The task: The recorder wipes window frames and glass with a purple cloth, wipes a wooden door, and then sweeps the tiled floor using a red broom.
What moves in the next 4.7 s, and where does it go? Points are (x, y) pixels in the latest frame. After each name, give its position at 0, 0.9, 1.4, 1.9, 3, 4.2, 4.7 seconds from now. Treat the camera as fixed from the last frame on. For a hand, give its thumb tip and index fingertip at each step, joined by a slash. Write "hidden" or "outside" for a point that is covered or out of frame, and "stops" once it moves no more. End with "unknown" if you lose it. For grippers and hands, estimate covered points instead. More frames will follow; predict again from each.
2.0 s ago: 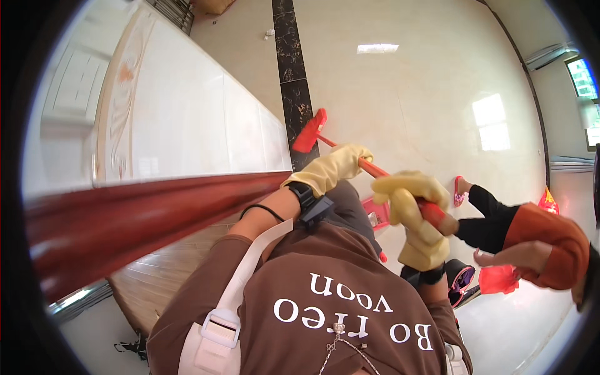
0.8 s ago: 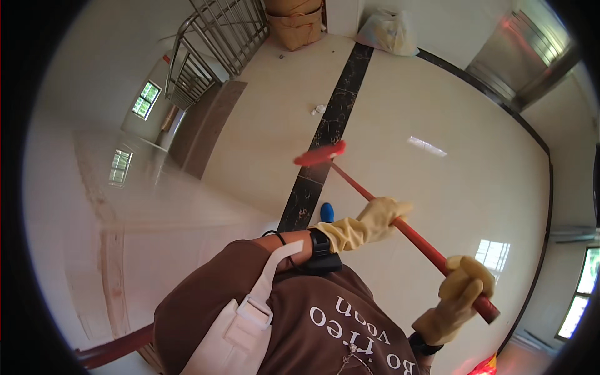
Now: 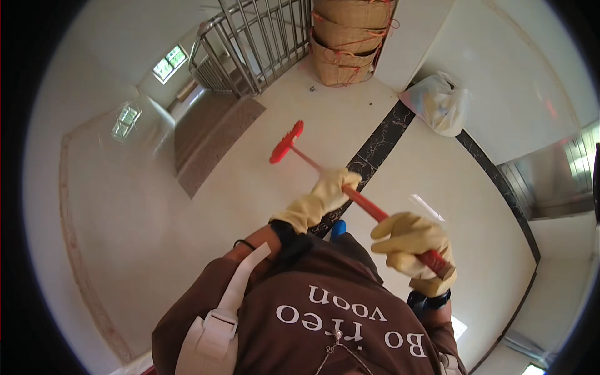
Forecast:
red broom: (354, 195) (254, 21) (300, 4) outside (347, 49) (453, 35) (460, 45)
left hand: (351, 191)/(344, 192) (273, 46)/(267, 43) (308, 22)/(306, 21) (324, 23)/(325, 21) (345, 72)/(343, 71) (449, 58)/(448, 59) (451, 68)/(452, 67)
right hand: (382, 274)/(376, 256) outside/(230, 0) outside outside (354, 30)/(356, 29) (463, 4)/(463, 8) (468, 19)/(468, 20)

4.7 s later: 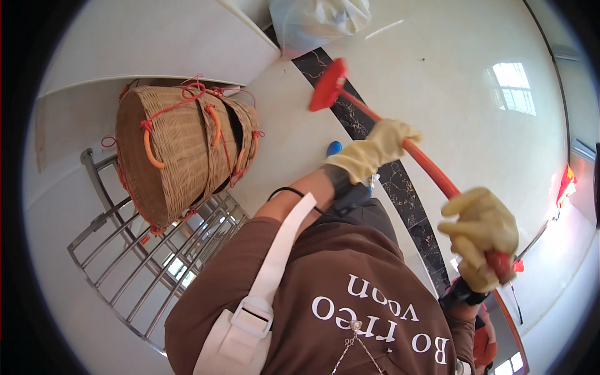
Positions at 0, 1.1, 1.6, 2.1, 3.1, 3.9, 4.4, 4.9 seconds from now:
red broom: (413, 150) (460, 290) (469, 299) (475, 264) (519, 125) (500, 31) (441, 30) (451, 51)
filled white plastic bag: (317, 21) (317, 21) (317, 21) (317, 21) (317, 21) (317, 21) (333, 5) (341, 45)
left hand: (407, 141)/(407, 142) (449, 265)/(447, 267) (462, 280)/(461, 281) (464, 240)/(461, 240) (482, 118)/(482, 120) (488, 6)/outside outside (344, 40)/(336, 45)
right hand: (457, 237)/(450, 225) (465, 342)/(466, 339) (461, 346)/(464, 345) (486, 315)/(488, 311) (565, 165)/(568, 152) (545, 51)/(542, 46) (497, 49)/(506, 59) (514, 70)/(523, 83)

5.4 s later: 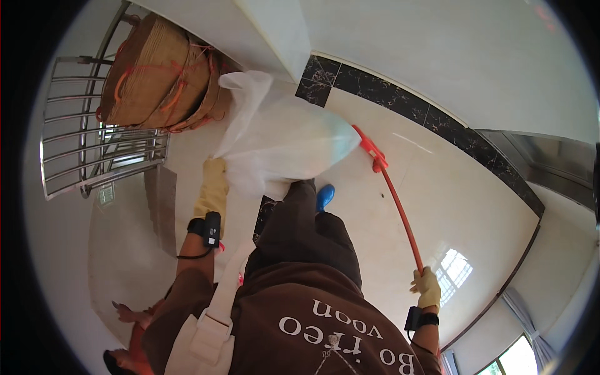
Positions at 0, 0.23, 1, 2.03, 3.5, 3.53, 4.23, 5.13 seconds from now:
red broom: (398, 204) (292, 199) (186, 169) (189, 150) (212, 190) (213, 193) (181, 238) (174, 245)
filled white plastic bag: (283, 139) (188, 172) (157, 206) (113, 192) stops
left hand: (224, 165)/(224, 165) (149, 201)/(148, 201) (159, 220)/(156, 218) (59, 210)/(57, 205) (119, 211)/(124, 206) (120, 208)/(125, 204) (179, 211)/(186, 206) (204, 230)/(202, 229)
right hand: (417, 270)/(418, 274) (317, 248)/(326, 237) (196, 185)/(198, 174) (194, 159)/(198, 149) (215, 206)/(219, 202) (217, 213)/(222, 208) (153, 217)/(152, 212) (148, 304)/(151, 301)

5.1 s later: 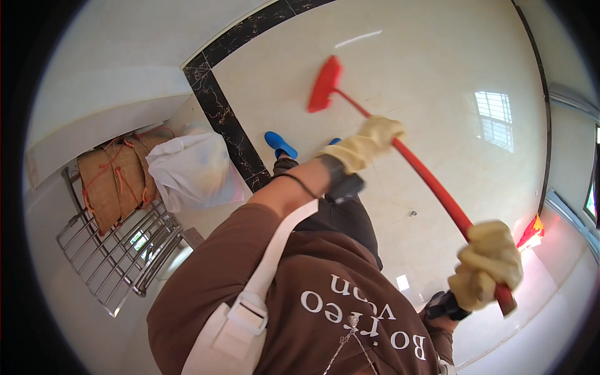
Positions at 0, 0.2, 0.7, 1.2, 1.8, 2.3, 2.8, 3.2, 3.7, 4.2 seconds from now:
red broom: (402, 148) (448, 173) (364, 88) (421, 65) (471, 56) (462, 23) (500, 1) outside outside outside
left hand: (394, 141)/(394, 138) (431, 159)/(435, 158) (356, 88)/(353, 87) (396, 86)/(402, 78) (444, 81)/(449, 79) (418, 35)/(422, 34) (454, 8)/(460, 13) outside (467, 9)/(473, 12) outside
right hand: (469, 272)/(467, 260) (496, 316)/(499, 316) (464, 155)/(443, 147) (557, 178)/(555, 172) (578, 122)/(575, 100) (562, 81)/(554, 63) unknown

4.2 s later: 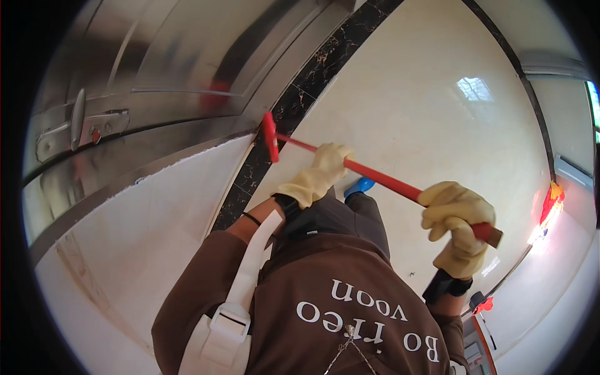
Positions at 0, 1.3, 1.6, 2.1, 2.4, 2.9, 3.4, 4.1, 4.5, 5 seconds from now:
red broom: (354, 166) (394, 165) (427, 195) (400, 159) (409, 154) (431, 150) (421, 93) (467, 34) (514, 48) outside
left hand: (347, 161)/(349, 160) (372, 164)/(378, 163) (415, 186)/(419, 185) (372, 142)/(376, 140) (384, 139)/(387, 139) (403, 136)/(409, 136) (385, 91)/(391, 92) (427, 43)/(430, 43) (477, 65)/(482, 65) (431, 14)/(436, 12)
right hand: (453, 228)/(438, 221) (481, 267)/(471, 257) (447, 295)/(449, 281) (463, 264)/(461, 252) (464, 286)/(463, 264) (485, 264)/(486, 240) (513, 196)/(501, 178) (549, 84)/(545, 74) unknown

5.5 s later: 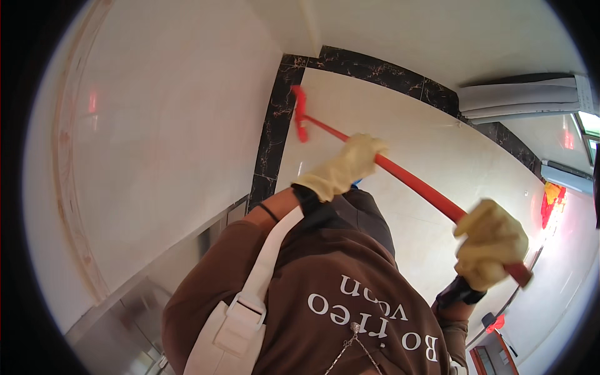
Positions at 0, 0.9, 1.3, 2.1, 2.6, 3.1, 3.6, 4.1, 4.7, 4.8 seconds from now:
red broom: (385, 164) (402, 50) (447, 69) (440, 44) (430, 43) (445, 53) (462, 85) (482, 106) (448, 85) (449, 97)
left hand: (374, 157)/(376, 155) (380, 72)/(385, 70) (421, 89)/(427, 90) (417, 65)/(421, 62) (404, 60)/(410, 59) (424, 74)/(427, 73) (440, 106)/(445, 106) (463, 108)/(468, 114) (426, 99)/(429, 100) (428, 114)/(432, 116)
right hand: (456, 256)/(461, 251) (466, 48)/(456, 42) (525, 84)/(525, 94) (512, 52)/(512, 60) (502, 40)/(494, 43) (517, 63)/(507, 64) (519, 87)/(509, 93) (548, 187)/(542, 190) (490, 97)/(484, 98) (486, 99)/(482, 101)

